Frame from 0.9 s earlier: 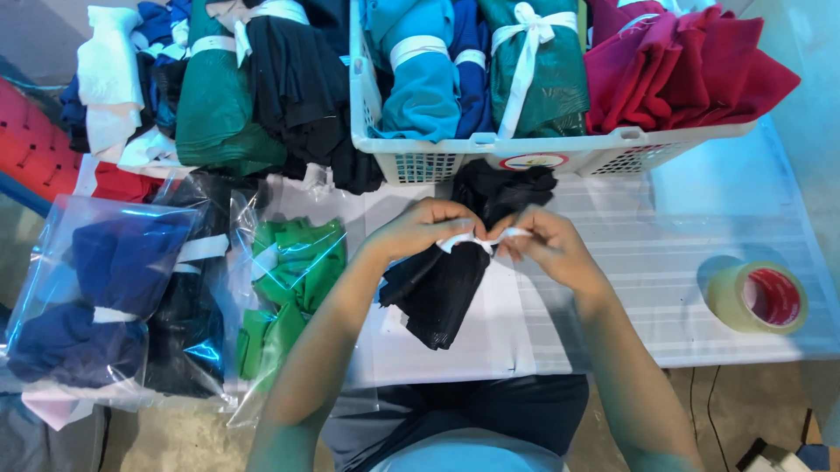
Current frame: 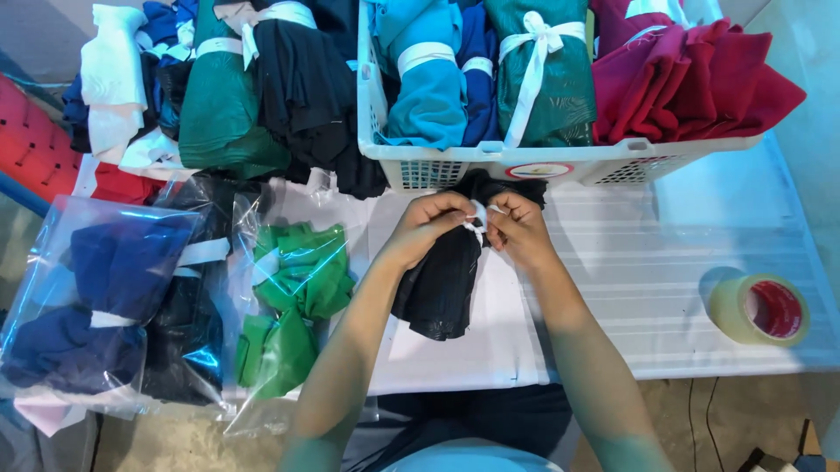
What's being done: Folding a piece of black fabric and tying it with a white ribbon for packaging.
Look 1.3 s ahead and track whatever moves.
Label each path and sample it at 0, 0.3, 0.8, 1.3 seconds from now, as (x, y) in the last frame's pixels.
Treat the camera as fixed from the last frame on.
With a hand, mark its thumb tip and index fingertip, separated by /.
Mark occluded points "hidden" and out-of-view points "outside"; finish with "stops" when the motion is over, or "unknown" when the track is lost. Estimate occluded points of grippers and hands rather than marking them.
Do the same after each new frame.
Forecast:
white ribbon: (478, 222) (469, 223) (475, 230) (457, 224)
right hand: (487, 212)/(489, 212) (477, 222)/(482, 220) (472, 217)/(475, 226) (470, 215)/(468, 203)

